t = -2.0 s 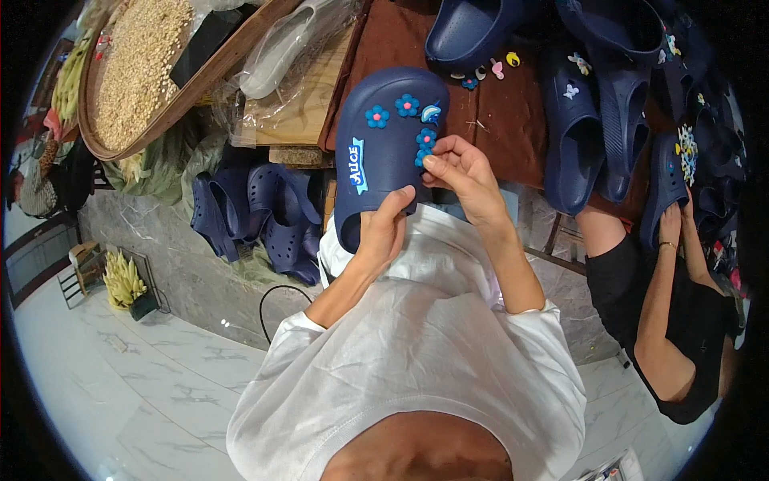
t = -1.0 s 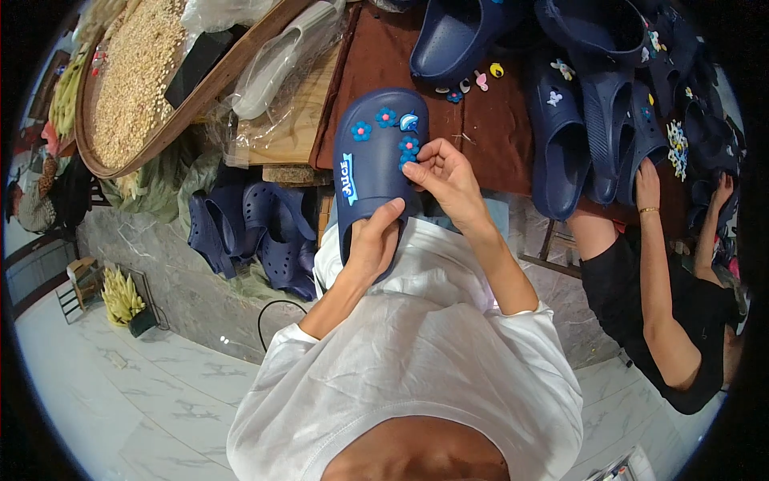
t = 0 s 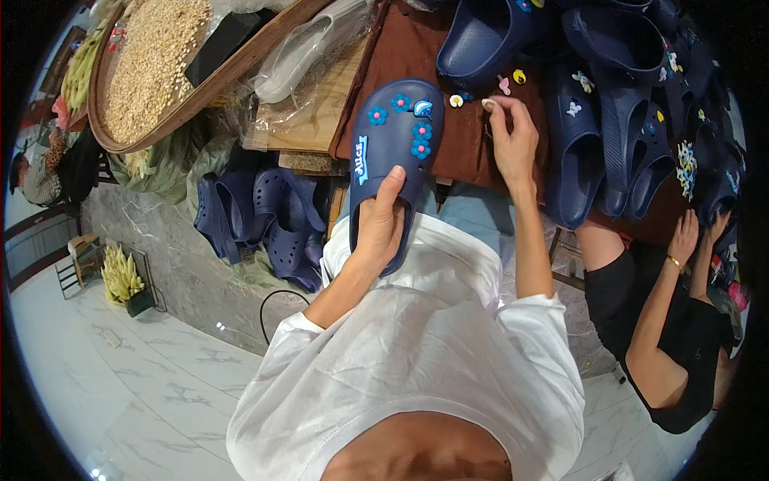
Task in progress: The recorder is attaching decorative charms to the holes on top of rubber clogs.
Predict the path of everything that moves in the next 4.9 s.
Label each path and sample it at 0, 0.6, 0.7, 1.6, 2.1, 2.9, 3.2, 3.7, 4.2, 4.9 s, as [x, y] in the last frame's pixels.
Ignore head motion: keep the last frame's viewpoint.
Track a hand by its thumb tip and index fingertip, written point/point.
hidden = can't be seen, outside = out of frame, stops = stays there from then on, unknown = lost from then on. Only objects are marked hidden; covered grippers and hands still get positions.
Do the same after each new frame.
navy clog with Alice charm: [392, 166] [391, 166] [391, 167] [390, 165] [367, 95] hidden outside outside outside outside
round white and orange charm: [488, 105] [418, 179] [416, 182] [417, 180] [368, 84] hidden hidden hidden outside outside
blue flower charm: [421, 149] [420, 158] [418, 160] [418, 160] [367, 70] hidden hidden hidden hidden hidden
left hand: [396, 170]/[393, 156] [424, 189]/[408, 165] [420, 187]/[408, 170] [410, 191]/[399, 171] [331, 105]/[340, 94] unknown
right hand: [493, 108]/[496, 101] [428, 178]/[424, 174] [424, 183]/[422, 178] [424, 189]/[426, 183] [490, 132]/[490, 126] [484, 137]/[484, 129] [490, 139]/[488, 132] [497, 134]/[495, 127] [486, 137]/[485, 129] [496, 125]/[494, 117]

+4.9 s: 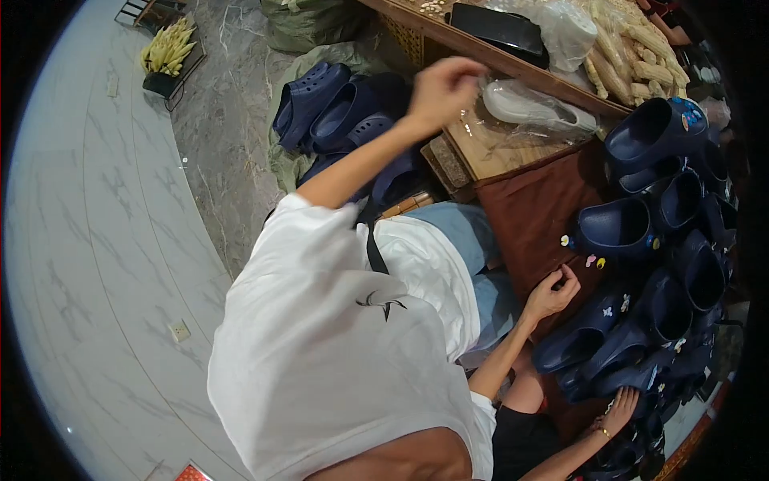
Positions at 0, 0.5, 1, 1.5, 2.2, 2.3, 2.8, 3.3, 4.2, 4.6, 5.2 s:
navy rubber clog: [346, 114] [357, 105] [343, 60] [338, 77] [514, 230] [515, 230] [510, 229] [510, 227] [516, 236] stops
white and yellow charm: [565, 240] [565, 240] [565, 240] hidden hidden hidden hidden [544, 274] [531, 274] [514, 261] [517, 259]
pink charm: [590, 261] [590, 261] [590, 261] [590, 261] [590, 261] [590, 261] [590, 261] [590, 261] [590, 261] [590, 261] [567, 273]
blue flower charm: [571, 244] [571, 244] [570, 246] [569, 248] hidden hidden hidden [574, 265] stops
left hand: [471, 79]/[481, 70] [354, 117]/[343, 104] [332, 76]/[329, 65] [294, 105]/[301, 79] [480, 267]/[483, 256] [482, 269]/[487, 257] [492, 245]/[506, 238] [506, 224]/[510, 220] [510, 249]/[507, 234] [498, 236]/[502, 228] [504, 232]/[511, 224]
right hand: [562, 272]/[565, 266] [558, 273]/[562, 268] [563, 244]/[602, 264] [558, 244]/[571, 243] [586, 227]/[585, 238] [587, 225]/[585, 235] [562, 261]/[567, 261] [539, 273]/[543, 269] [525, 270]/[529, 270] [528, 268]/[528, 268] [564, 279]/[570, 279]

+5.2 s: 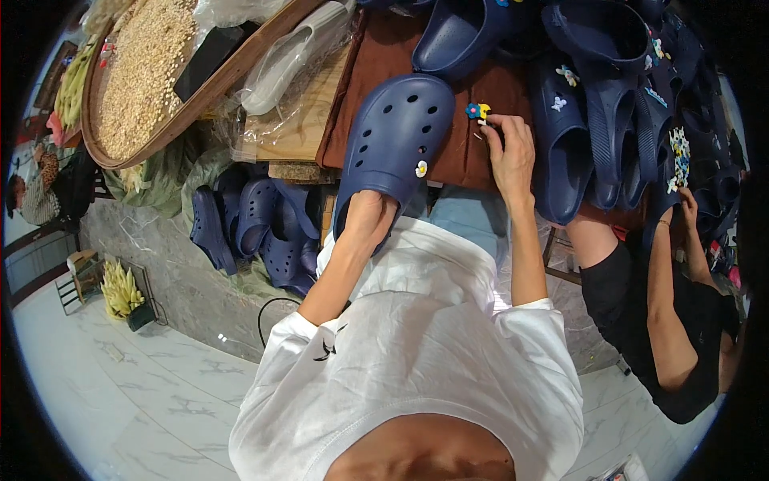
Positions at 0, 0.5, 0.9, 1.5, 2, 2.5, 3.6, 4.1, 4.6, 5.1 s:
navy rubber clog: [392, 159] [393, 158] [393, 160] [394, 165] [390, 168] [390, 167] [382, 174] [385, 173] [379, 161] [380, 164]
white and yellow charm: [421, 170] [424, 168] [425, 173] [427, 176] [424, 172] [423, 178] [425, 195] [414, 187] [392, 177] [401, 186]
pink charm: [483, 121] [429, 152] [427, 153] [427, 152] [424, 149] [426, 159] [429, 177] [419, 168] [400, 160] [411, 171]
blue flower charm: [472, 111] [472, 111] [472, 111] [472, 111] [472, 111] [470, 110] [437, 155] [425, 147] [403, 139] [418, 150]
round yellow charm: [483, 109] [483, 109] [483, 109] [483, 109] [483, 109] [483, 109] [483, 109] [483, 109] [479, 121] [474, 133]
left hand: [383, 166]/[386, 150] [387, 162]/[390, 148] [388, 164]/[392, 151] [389, 175]/[398, 161] [389, 177]/[398, 159] [387, 165]/[391, 150] [391, 173]/[397, 158] [381, 165]/[390, 150] [385, 126]/[393, 107] [402, 136]/[412, 107]
right hand: [488, 129]/[493, 121] [434, 147]/[430, 139] [434, 147]/[430, 140] [434, 155]/[438, 145] [430, 156]/[434, 151] [472, 114]/[476, 105] [435, 160]/[456, 119] [445, 149]/[454, 124] [472, 104]/[476, 102] [432, 121]/[434, 116]

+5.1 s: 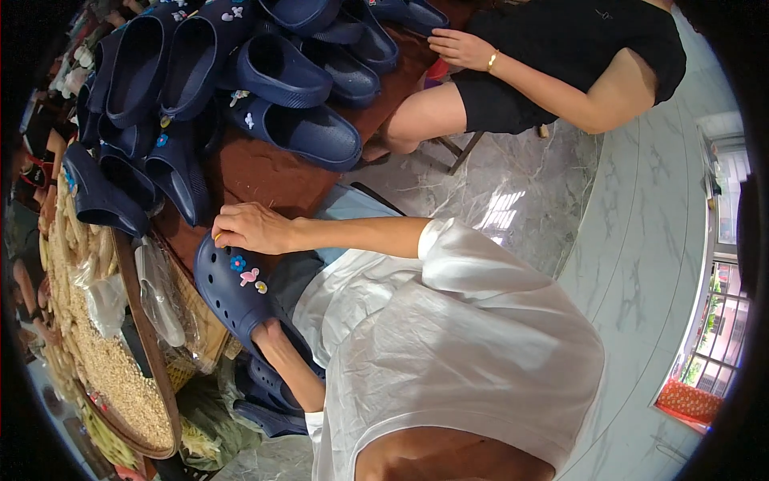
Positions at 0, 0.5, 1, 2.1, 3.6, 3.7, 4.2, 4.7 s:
navy rubber clog: [237, 295] [240, 288] [249, 300] [251, 292] [180, 276] [187, 277] [178, 291] [178, 291]
white and yellow charm: [261, 286] [271, 280] [283, 282] [284, 273] [177, 256] [187, 253] hidden hidden
pink charm: [249, 277] [260, 266] [274, 268] [274, 259] [172, 249] [180, 247] hidden hidden
blue flower charm: [238, 262] [253, 250] [269, 249] [272, 239] [176, 239] [181, 237] [169, 238] [169, 238]
round yellow charm: [236, 218] [244, 226] [244, 240] [252, 229] [168, 229] [175, 227] [163, 229] [163, 229]
left hand: [220, 273]/[211, 249] [236, 275]/[235, 258] [250, 285]/[249, 268] [249, 284]/[251, 268] [185, 302]/[187, 298] [195, 285]/[196, 284] [182, 249]/[170, 234] [156, 111]/[139, 93]
right hand: [219, 244]/[221, 238] [245, 227]/[239, 225] [243, 242]/[238, 233] [243, 237]/[232, 208] [257, 197]/[246, 188] stops

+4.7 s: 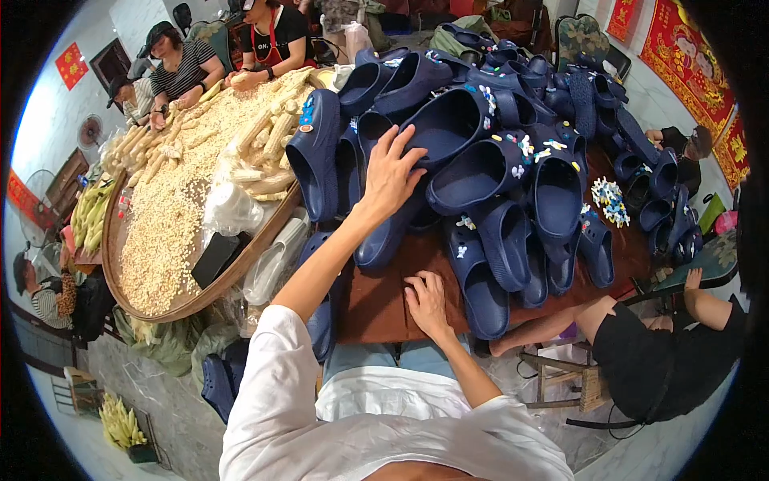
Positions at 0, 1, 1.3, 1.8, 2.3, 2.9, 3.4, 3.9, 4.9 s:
navy rubber clog: [445, 125] [358, 289] [378, 324] [399, 320] [398, 327] stops
blue flower charm: hidden [348, 243] [368, 284] [389, 294] [391, 291] hidden hidden hidden hidden
white and blue cartoon charm: [488, 99] [386, 231] [405, 268] [421, 276] [422, 272] [420, 266] hidden hidden hidden
small pale blue charm: hidden [368, 223] [387, 262] [405, 272] [405, 270] [406, 271] hidden hidden hidden
small blue and white figure charm: hidden [391, 263] [410, 309] [423, 318] stops
left hand: [420, 172]/[424, 148] [363, 378]/[356, 371] [381, 415]/[374, 408] [389, 392]/[387, 382] [404, 305]/[382, 272] [399, 288]/[389, 280] [387, 283]/[385, 278] [393, 278]/[389, 272] [401, 303]/[397, 280]
right hand: [409, 290]/[410, 280] [423, 245]/[422, 234] [415, 285]/[426, 268] [426, 296]/[437, 278] [406, 280]/[420, 257] [422, 272]/[423, 265] [401, 269]/[411, 252] [411, 257]/[412, 251] [419, 281]/[434, 262]

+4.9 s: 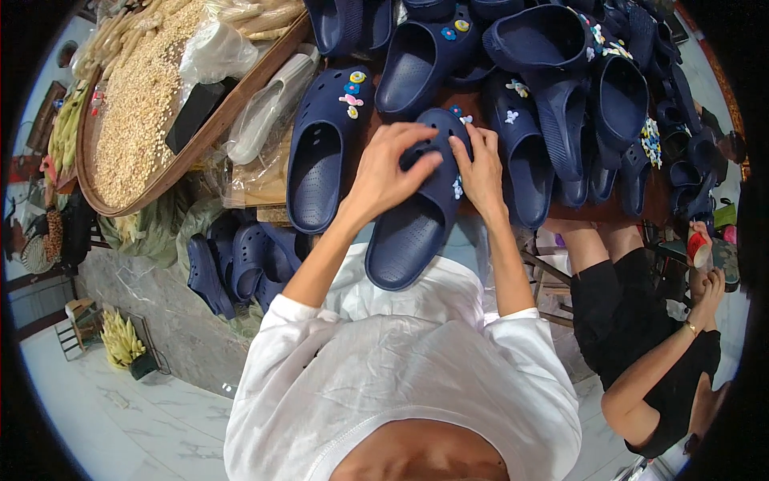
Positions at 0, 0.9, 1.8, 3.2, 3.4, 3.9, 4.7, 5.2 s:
navy rubber clog: [418, 198] [421, 202] [421, 204] [413, 205] [385, 217] [189, 254] [221, 262] [212, 278]
small blue and white figure charm: [458, 188] hidden [452, 198] hidden hidden hidden hidden [460, 149]
left hand: [433, 162]/[431, 133] [395, 206]/[424, 172] [394, 214]/[422, 175] [402, 213]/[419, 180] [383, 223]/[405, 193] [183, 278]/[163, 258] [208, 264]/[200, 245] [318, 149]/[310, 116]
right hand: [452, 141]/[469, 124] [446, 173]/[469, 156] [473, 166]/[473, 166] [474, 136]/[478, 127] [476, 139]/[479, 126] [455, 155]/[453, 145] [436, 161]/[433, 153] [347, 173]/[366, 133]

